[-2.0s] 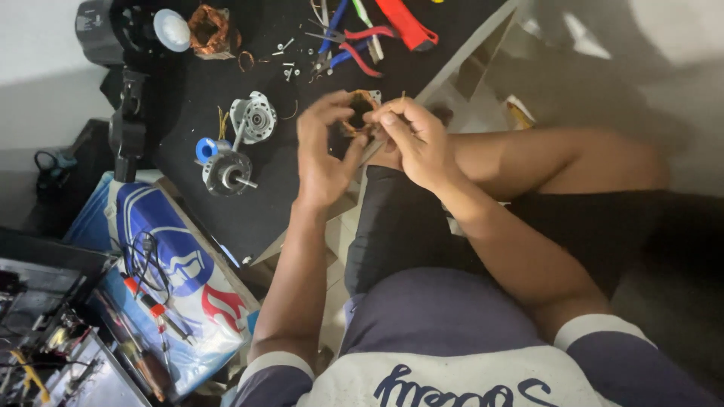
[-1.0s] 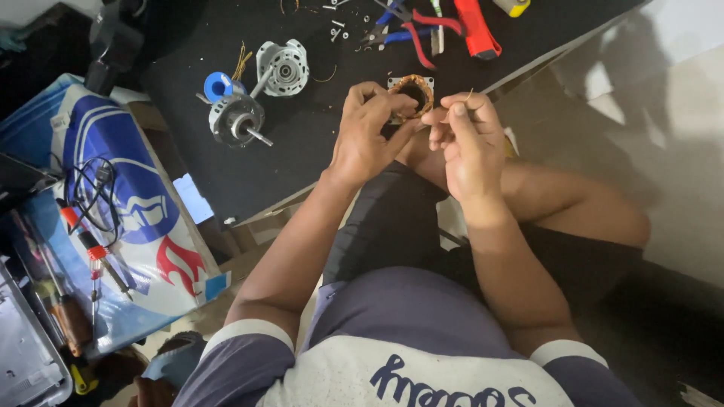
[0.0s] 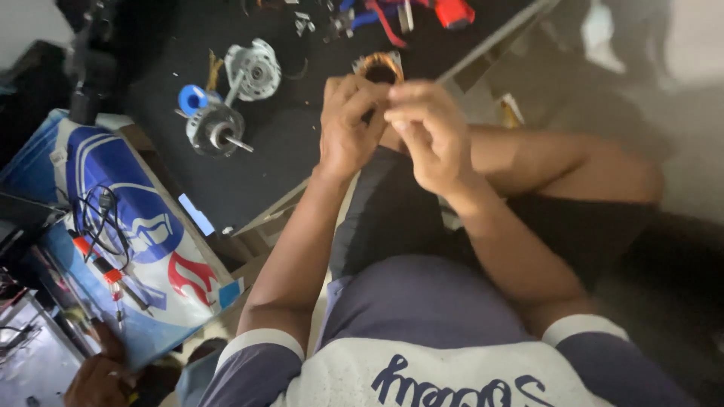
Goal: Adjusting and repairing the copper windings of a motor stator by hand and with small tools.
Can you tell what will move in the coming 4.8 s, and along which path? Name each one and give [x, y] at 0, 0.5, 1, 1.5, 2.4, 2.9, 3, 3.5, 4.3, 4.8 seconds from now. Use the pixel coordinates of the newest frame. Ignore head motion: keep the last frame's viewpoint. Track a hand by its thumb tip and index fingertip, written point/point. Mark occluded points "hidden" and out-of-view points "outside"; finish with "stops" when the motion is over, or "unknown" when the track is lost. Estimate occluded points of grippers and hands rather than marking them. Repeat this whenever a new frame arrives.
stator with copper windings: [378, 75] [377, 79] [376, 82] [413, 91] [388, 85] [392, 88] stops
left hand: [391, 108]/[395, 98] [387, 115]/[375, 119] [396, 117]/[394, 110] [426, 120]/[428, 111] [398, 103]/[405, 97] [408, 110]/[406, 103] [407, 109]/[406, 102] [406, 111]/[407, 104] stops

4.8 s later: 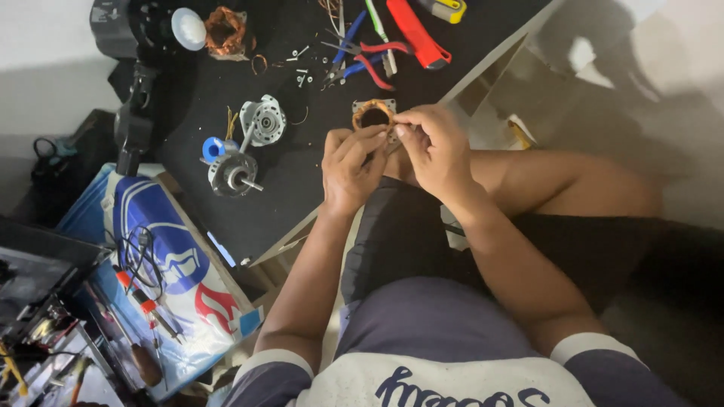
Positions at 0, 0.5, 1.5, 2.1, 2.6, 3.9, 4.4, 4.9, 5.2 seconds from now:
stator with copper windings: [373, 121] [373, 120] [377, 120] [373, 110] [367, 103] [374, 107] stops
left hand: [383, 140]/[387, 135] [380, 140]/[384, 134] [384, 145]/[391, 142] [391, 134]/[377, 113] [388, 127]/[378, 122] [390, 131]/[377, 107] [388, 135]/[378, 126] [382, 127]/[383, 121] [384, 127]/[385, 125]
right hand: [401, 124]/[396, 119] [392, 123]/[386, 127] [386, 126]/[382, 129] [385, 113]/[384, 125] [412, 121]/[410, 104] [400, 120]/[391, 120] [397, 122]/[395, 121] [404, 135]/[396, 130] [412, 143]/[397, 140]

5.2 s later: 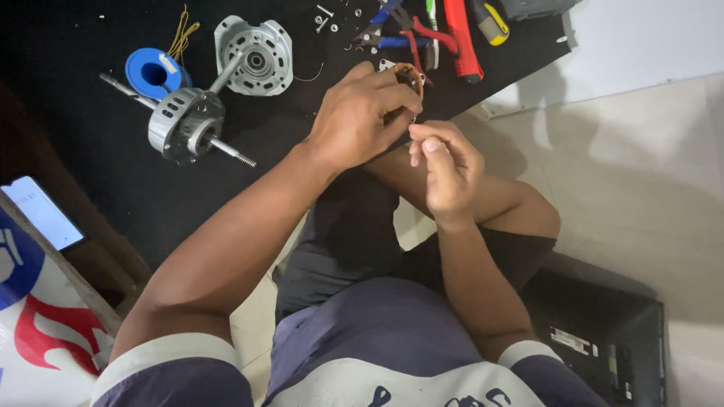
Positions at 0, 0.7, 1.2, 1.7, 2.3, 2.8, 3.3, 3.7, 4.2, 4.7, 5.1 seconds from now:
stator with copper windings: [400, 86] [404, 87] [412, 88] [429, 89] [429, 91] [427, 91] [427, 91] [428, 92] [429, 94] [433, 97] [431, 100]
left hand: [405, 111]/[412, 109] [407, 113]/[415, 110] [416, 118]/[426, 118] [417, 117]/[435, 117] [418, 118]/[432, 120] [417, 117]/[431, 120] [421, 117]/[435, 118] [429, 119]/[441, 117] [430, 121]/[439, 115] [431, 129]/[440, 104] [433, 131]/[440, 101]
right hand: [431, 141]/[415, 131] [421, 138]/[422, 129] [427, 127]/[428, 122] [443, 120]/[446, 113] [435, 125]/[439, 124] [438, 127]/[437, 129] [439, 123]/[441, 126] [434, 123]/[437, 124] [434, 123]/[440, 122] [440, 124]/[446, 124] [441, 128]/[446, 121]

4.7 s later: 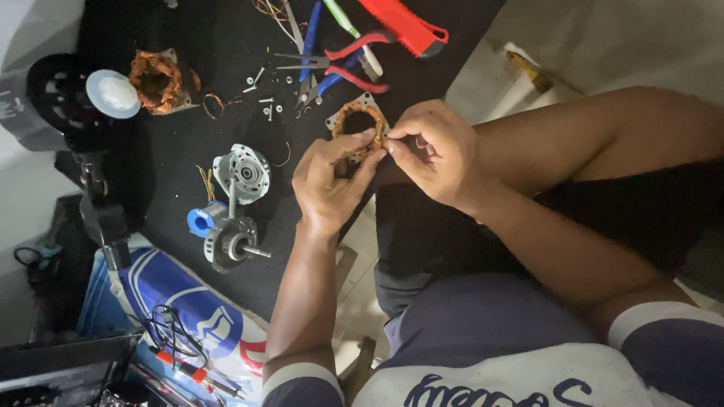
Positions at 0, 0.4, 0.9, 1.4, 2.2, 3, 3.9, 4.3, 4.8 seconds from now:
stator with copper windings: [359, 125] [357, 131] [358, 126] [353, 128] [333, 120] [343, 131] [368, 139] [355, 141] [346, 148]
red-handled needle-nose pliers: [340, 61] [340, 61] [340, 61] [340, 61] [335, 36] [485, 151] [444, 155] [446, 139] [436, 145]
left hand: [382, 148]/[360, 134] [384, 150]/[356, 134] [382, 146]/[367, 134] [375, 146]/[378, 144] [353, 150]/[352, 134] [355, 152]/[348, 142] [370, 143]/[365, 139] [364, 149]/[354, 141] [361, 156]/[342, 143]
right hand: [389, 137]/[391, 135] [391, 140]/[389, 133] [396, 148]/[395, 130] [396, 146]/[393, 128] [367, 43]/[345, 20] [500, 143]/[475, 144] [451, 149]/[465, 174] [454, 146]/[466, 164] [440, 161]/[452, 165]

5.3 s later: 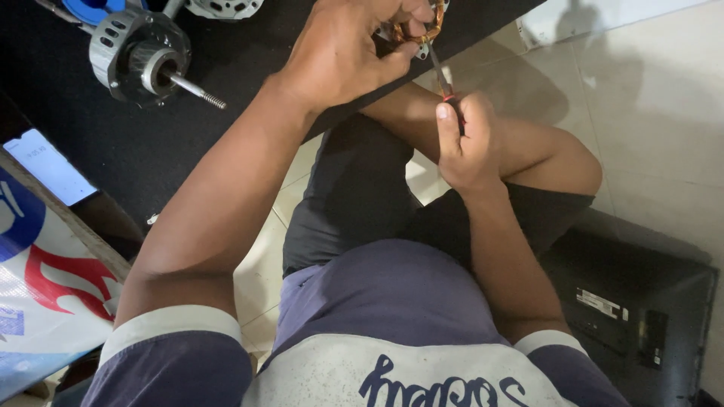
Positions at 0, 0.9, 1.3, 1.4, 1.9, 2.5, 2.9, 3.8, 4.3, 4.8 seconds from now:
stator with copper windings: [413, 23] [419, 18] [423, 23] [424, 23] [424, 22] [428, 23] [433, 23] stops
red-handled needle-nose pliers: [448, 95] [447, 99] [449, 106] [448, 106] [439, 114] [446, 116] [454, 111] [463, 105] [460, 128] [452, 134]
left hand: [410, 50]/[422, 20] [412, 45]/[424, 32] [417, 48]/[429, 38] [417, 49]/[428, 39] [419, 48]/[428, 46] [416, 52]/[431, 51] [422, 50]/[434, 46] [422, 54]/[433, 51] stops
right hand: [443, 110]/[448, 113] [443, 118]/[444, 125] [444, 122]/[444, 125] [444, 123]/[444, 127] [446, 124]/[434, 141] [455, 121]/[450, 149] [452, 124]/[444, 129] [455, 119]/[461, 125] [458, 141]/[473, 159] [452, 149]/[458, 163]

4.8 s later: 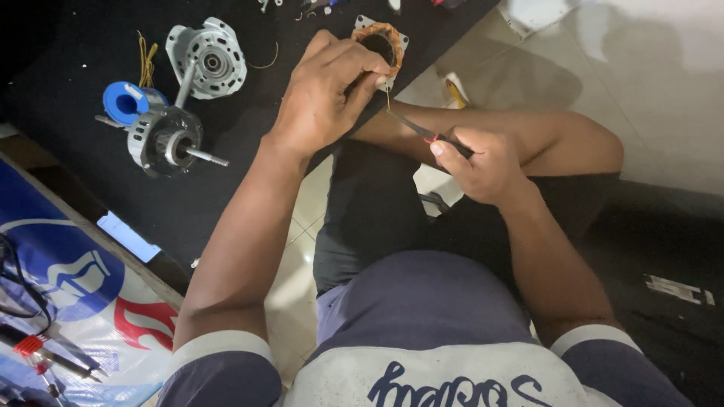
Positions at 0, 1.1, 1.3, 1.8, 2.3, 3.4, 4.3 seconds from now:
stator with copper windings: [377, 52] [361, 38] [361, 37] [362, 40] [366, 40] [360, 42] [349, 44]
red-handled needle-nose pliers: [431, 137] [417, 105] [417, 105] [425, 115] [442, 97] [445, 75] outside
left hand: [378, 77]/[386, 72] [365, 73]/[371, 51] [367, 70]/[369, 54] [370, 70]/[376, 56] [382, 63]/[377, 52] [376, 59]/[361, 56] [342, 35]/[343, 49]
right hand: [439, 149]/[450, 160] [431, 109]/[432, 132] [429, 111]/[428, 132] [422, 121]/[418, 136] [439, 103]/[437, 126] [443, 100]/[437, 96] [366, 70]/[374, 57]

